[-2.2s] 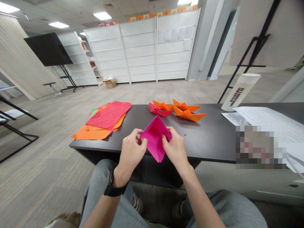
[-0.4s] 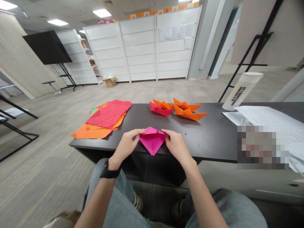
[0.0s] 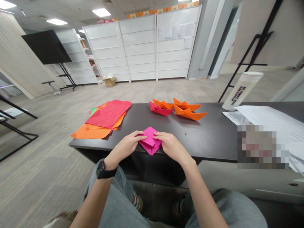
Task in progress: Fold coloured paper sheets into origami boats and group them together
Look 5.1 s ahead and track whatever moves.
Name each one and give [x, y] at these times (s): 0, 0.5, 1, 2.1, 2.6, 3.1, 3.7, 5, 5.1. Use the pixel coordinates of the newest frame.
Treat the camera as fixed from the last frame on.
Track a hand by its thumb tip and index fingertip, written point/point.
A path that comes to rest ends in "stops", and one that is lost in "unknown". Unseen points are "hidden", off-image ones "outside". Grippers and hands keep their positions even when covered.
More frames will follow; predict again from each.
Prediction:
left hand: [138, 140]/[148, 138] [147, 153]/[156, 148] [146, 160]/[156, 153] [151, 164]/[151, 135] [154, 152]/[151, 133] [148, 161]/[150, 135] [142, 139]/[146, 139] [138, 147]/[146, 141] [135, 148]/[143, 141]
right hand: [164, 141]/[152, 137] [162, 143]/[150, 138] [160, 148]/[148, 138] [155, 148]/[151, 142] [152, 148]/[150, 135] [151, 159]/[150, 135] [159, 140]/[152, 136] [163, 150]/[158, 139] [162, 150]/[158, 139]

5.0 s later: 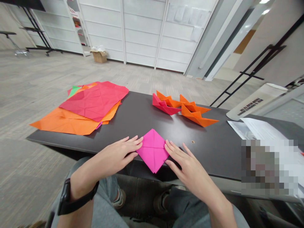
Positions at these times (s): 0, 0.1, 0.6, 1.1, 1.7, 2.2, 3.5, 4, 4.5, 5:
magenta origami paper boat: [153, 149] [153, 150] [153, 150] [154, 151] [157, 136] [157, 148] [154, 144] stops
left hand: [136, 153]/[147, 145] [132, 153]/[143, 145] [132, 153]/[140, 145] [142, 147]/[145, 131] [153, 139]/[147, 131] [143, 140]/[151, 134] [142, 144]/[145, 142] [158, 166]/[162, 151] [148, 165]/[158, 151] [130, 162]/[139, 151]
right hand: [168, 160]/[162, 145] [167, 160]/[162, 145] [173, 152]/[166, 149] [171, 155]/[167, 153] [154, 153]/[155, 138] [177, 148]/[168, 140] [167, 143]/[165, 140] [168, 148]/[162, 144] [167, 168]/[161, 149] [176, 162]/[169, 153]

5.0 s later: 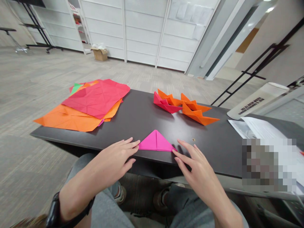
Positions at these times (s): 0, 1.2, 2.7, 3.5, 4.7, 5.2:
magenta origami paper boat: [156, 142] [151, 127] [149, 141] [150, 140] [149, 141] [150, 143]
left hand: [132, 158]/[140, 148] [159, 138]/[151, 141] [136, 152]/[152, 144] [134, 171]/[150, 154] [135, 163]/[150, 153] [145, 140]/[150, 132]
right hand: [177, 158]/[170, 150] [163, 140]/[157, 140] [157, 149]/[147, 136] [155, 161]/[146, 146] [157, 157]/[150, 144] [156, 145]/[152, 148]

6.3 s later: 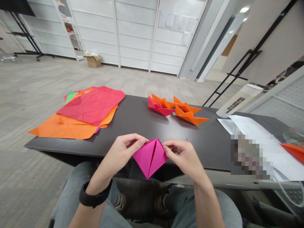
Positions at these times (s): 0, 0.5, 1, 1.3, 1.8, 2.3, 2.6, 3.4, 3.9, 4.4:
magenta origami paper boat: [151, 157] [155, 160] [153, 155] [154, 147] [151, 142] [150, 142] [150, 142] [151, 140] [155, 137] [154, 135]
left hand: [147, 141]/[149, 144] [148, 149]/[150, 145] [144, 142]/[145, 141] [138, 138]/[142, 144] [137, 135]/[140, 141] [141, 135]/[136, 133] [139, 133]/[135, 133] [141, 132]/[137, 130] [141, 135]/[135, 128] [139, 134]/[133, 128]
right hand: [163, 148]/[158, 150] [166, 146]/[160, 148] [166, 143]/[161, 146] [168, 135]/[166, 136] [162, 138]/[161, 134] [163, 136]/[160, 133] [163, 136]/[158, 140] [165, 133]/[171, 131] [170, 133]/[165, 131] [167, 133]/[171, 131]

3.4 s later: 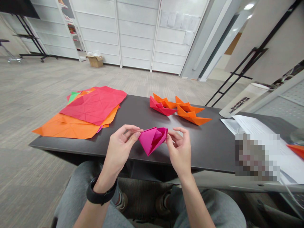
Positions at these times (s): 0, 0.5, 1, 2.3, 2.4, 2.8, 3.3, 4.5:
magenta origami paper boat: [153, 140] [157, 137] [155, 135] [153, 136] [154, 136] [155, 142] [157, 142] [154, 131]
left hand: [143, 132]/[138, 130] [143, 135]/[137, 128] [140, 135]/[134, 128] [142, 135]/[137, 130] [142, 135]/[139, 131] [148, 139]/[147, 137] [150, 143]/[149, 138] [142, 131]/[140, 128]
right hand: [167, 133]/[173, 132] [172, 134]/[167, 131] [169, 134]/[173, 131] [165, 135]/[165, 134] [166, 136]/[166, 130] [163, 146]/[154, 143] [163, 139]/[159, 137] [168, 131]/[164, 133]

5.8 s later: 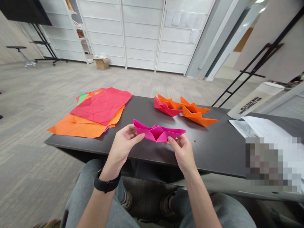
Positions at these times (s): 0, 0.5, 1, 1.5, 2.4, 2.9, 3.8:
magenta origami paper boat: [158, 133] [160, 131] [159, 133] [159, 131] [160, 133] [165, 148] [161, 133]
left hand: [147, 135]/[142, 128] [150, 135]/[145, 128] [150, 135]/[145, 134] [145, 131]/[140, 128] [150, 134]/[147, 132] [149, 143]/[151, 140] [147, 132]/[145, 133]
right hand: [168, 135]/[168, 133] [171, 134]/[171, 132] [171, 135]/[172, 134] [171, 134]/[174, 135] [174, 134]/[175, 133] [163, 148]/[164, 143] [170, 136]/[166, 137]

